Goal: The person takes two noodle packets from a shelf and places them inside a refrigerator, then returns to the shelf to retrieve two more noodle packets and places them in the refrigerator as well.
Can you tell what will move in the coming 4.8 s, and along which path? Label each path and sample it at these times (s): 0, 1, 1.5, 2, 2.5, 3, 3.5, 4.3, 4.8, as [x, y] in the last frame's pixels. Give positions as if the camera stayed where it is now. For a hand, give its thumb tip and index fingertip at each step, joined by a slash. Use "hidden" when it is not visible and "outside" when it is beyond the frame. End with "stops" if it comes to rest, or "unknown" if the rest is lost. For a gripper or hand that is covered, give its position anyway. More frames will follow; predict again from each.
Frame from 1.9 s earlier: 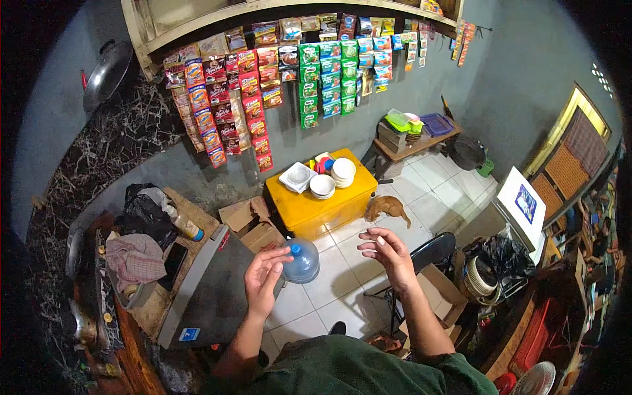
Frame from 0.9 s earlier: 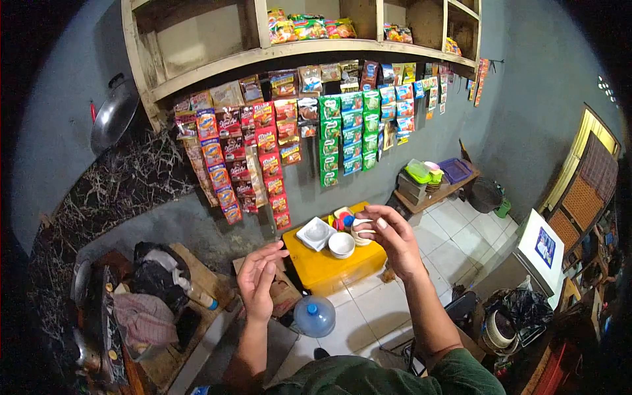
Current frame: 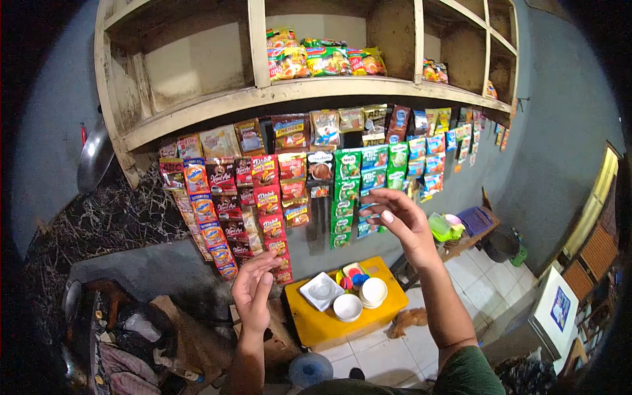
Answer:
yellow noodle packet: [287, 63] [287, 63] [287, 63] [293, 62] [294, 62] [298, 60] [301, 54] [295, 81] [235, 344]
green noodle packet: [328, 61] [328, 61] [328, 61] [327, 62] [325, 60] [327, 59] [335, 55] [367, 36] [307, 275]
left hand: [268, 274]/[270, 260] [327, 75]/[329, 62] [285, 51]/[292, 36] [282, 59]/[287, 45] [283, 60]/[290, 44] [289, 63]/[296, 44] [300, 63]/[298, 42] [300, 88]/[284, 47] [240, 355]/[198, 336]
right hand: [381, 213]/[373, 192] [354, 59]/[354, 52] [356, 54]/[356, 50] [345, 59]/[341, 45] [342, 59]/[340, 40] [345, 61]/[342, 41] [348, 62]/[350, 43] [372, 46]/[387, 28] [318, 282]/[306, 245]

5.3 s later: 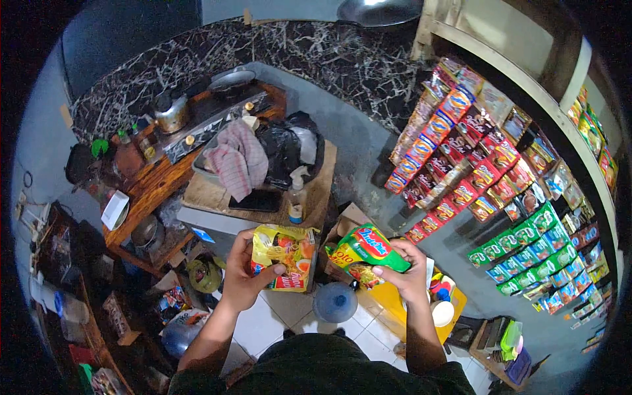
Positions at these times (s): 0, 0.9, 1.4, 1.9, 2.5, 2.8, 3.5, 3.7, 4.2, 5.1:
yellow noodle packet: [284, 258] [277, 292] [191, 312] [147, 303] [153, 254] [162, 241] [164, 226] [168, 228] [180, 225] [179, 222]
green noodle packet: [367, 255] [346, 264] [272, 274] [212, 266] [217, 233] [221, 224] [205, 236] [210, 244] [228, 264] [217, 260]
left hand: [282, 267]/[268, 235] [278, 296]/[257, 275] [186, 314]/[173, 296] [142, 305]/[134, 289] [150, 253]/[144, 242] [159, 240]/[157, 228] [157, 221]/[164, 217] [162, 223]/[169, 219] [175, 220]/[182, 218] [173, 216]/[181, 213]
right hand: [374, 268]/[386, 245] [358, 261]/[354, 249] [280, 268]/[280, 257] [214, 260]/[214, 255] [220, 223]/[220, 222] [223, 215]/[223, 215] [206, 231]/[209, 230] [210, 241]/[214, 240] [230, 261]/[232, 259] [218, 258]/[221, 256]

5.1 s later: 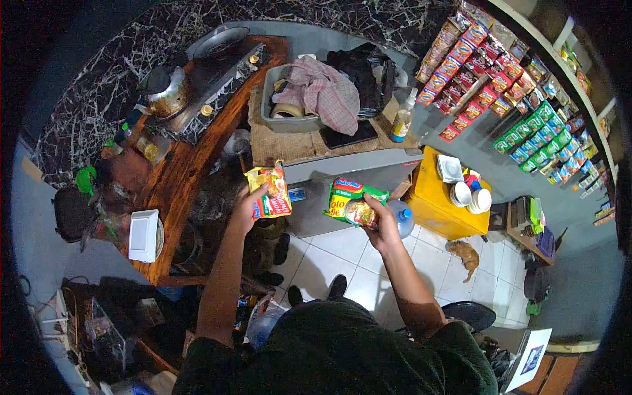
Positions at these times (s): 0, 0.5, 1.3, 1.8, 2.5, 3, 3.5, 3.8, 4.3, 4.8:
yellow noodle packet: [269, 192] [269, 182] [267, 193] [271, 218] [277, 235] [316, 239] [353, 247] [348, 248] [325, 228] [325, 220]
green noodle packet: [355, 202] [349, 219] [346, 229] [345, 229] [374, 251] [408, 262] [422, 264] [419, 252] [412, 242] [412, 241]
grey refrigerator door: [334, 186] [334, 186] [332, 192] [344, 197] [395, 214] [409, 222] [415, 226] [419, 221] [424, 232] [424, 239]
left hand: [265, 185]/[268, 179] [262, 174]/[268, 171] [267, 183]/[272, 177] [271, 209]/[277, 205] [275, 227]/[283, 223] [315, 233]/[321, 228] [353, 241]/[356, 234] [349, 249]/[349, 235] [326, 228]/[329, 219] [327, 219]/[330, 213]
right hand: [368, 196]/[362, 195] [365, 214]/[359, 211] [360, 227]/[355, 222] [358, 225]/[353, 222] [390, 251]/[386, 245] [422, 261]/[416, 256] [436, 261]/[427, 257] [433, 248]/[425, 245] [425, 240]/[418, 238] [425, 241]/[420, 239]

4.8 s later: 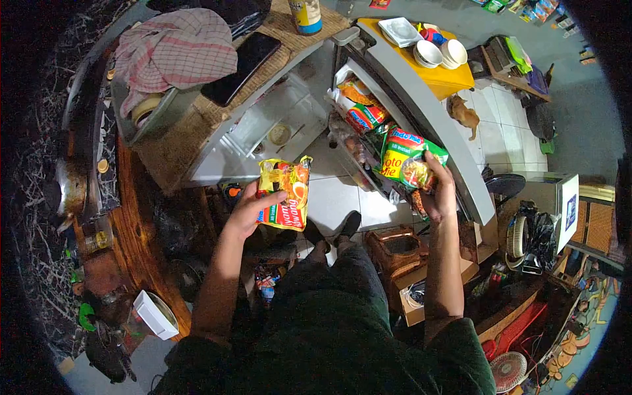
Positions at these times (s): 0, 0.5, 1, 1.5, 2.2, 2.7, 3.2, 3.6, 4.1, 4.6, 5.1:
yellow noodle packet: [283, 194] [296, 181] [283, 165] [275, 143] [255, 135] [251, 124] hidden hidden hidden hidden hidden
green noodle packet: [411, 159] [387, 175] [328, 171] [316, 159] [322, 162] [304, 141] [296, 134] [299, 136] [291, 118] [282, 110] hidden
left hand: [283, 193]/[284, 179] [296, 179]/[291, 169] [283, 163]/[281, 157] [276, 141]/[271, 138] [257, 138]/[242, 126] [255, 134]/[239, 118] [218, 108]/[214, 105] [224, 114]/[218, 109] [291, 125]/[274, 105] [285, 123]/[277, 105] [250, 96]/[242, 92]
right hand: [430, 154]/[420, 150] [395, 174]/[401, 160] [329, 168]/[332, 160] [315, 153]/[319, 151] [322, 158]/[326, 154] [304, 137]/[308, 139] [296, 129]/[298, 128] [297, 131]/[301, 130] [291, 111]/[292, 110] [291, 111]/[295, 106] [288, 112]/[292, 105]

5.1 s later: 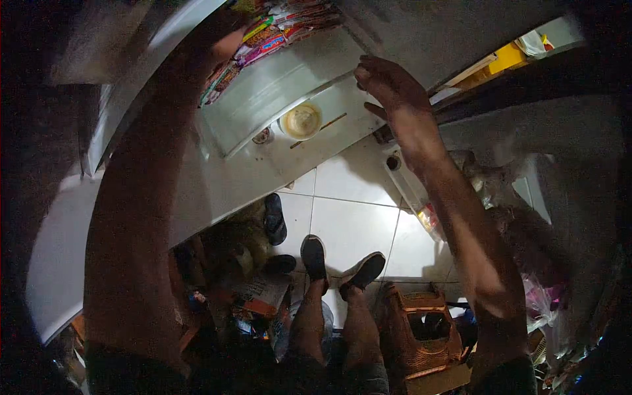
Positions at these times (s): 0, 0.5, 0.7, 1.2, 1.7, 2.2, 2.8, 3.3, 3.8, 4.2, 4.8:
grey refrigerator door: [548, 207] [548, 207] [548, 207] [548, 207] [549, 227] [526, 227] [484, 196] [446, 149] [412, 84] [320, 61] [320, 61]
left hand: [267, 23]/[253, 13] [290, 42]/[271, 20] [355, 135]/[345, 103] unknown
right hand: [359, 75]/[366, 63] [371, 94]/[368, 80] [408, 152]/[395, 125] unknown

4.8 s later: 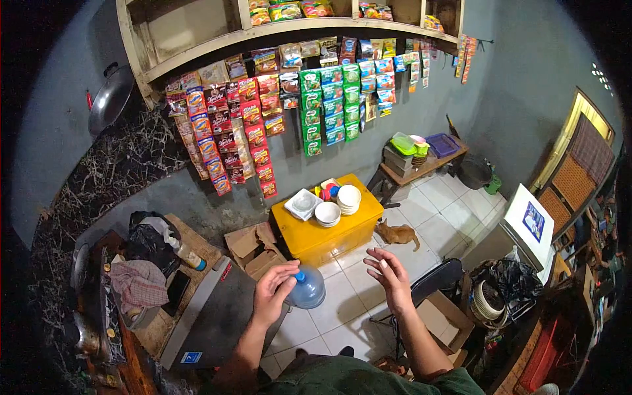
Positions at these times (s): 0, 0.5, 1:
left hand: [294, 280]/[294, 268] [276, 229]/[278, 221] [266, 152]/[268, 144]
right hand: [382, 261]/[376, 250] [361, 212]/[357, 204] [336, 137]/[335, 127]

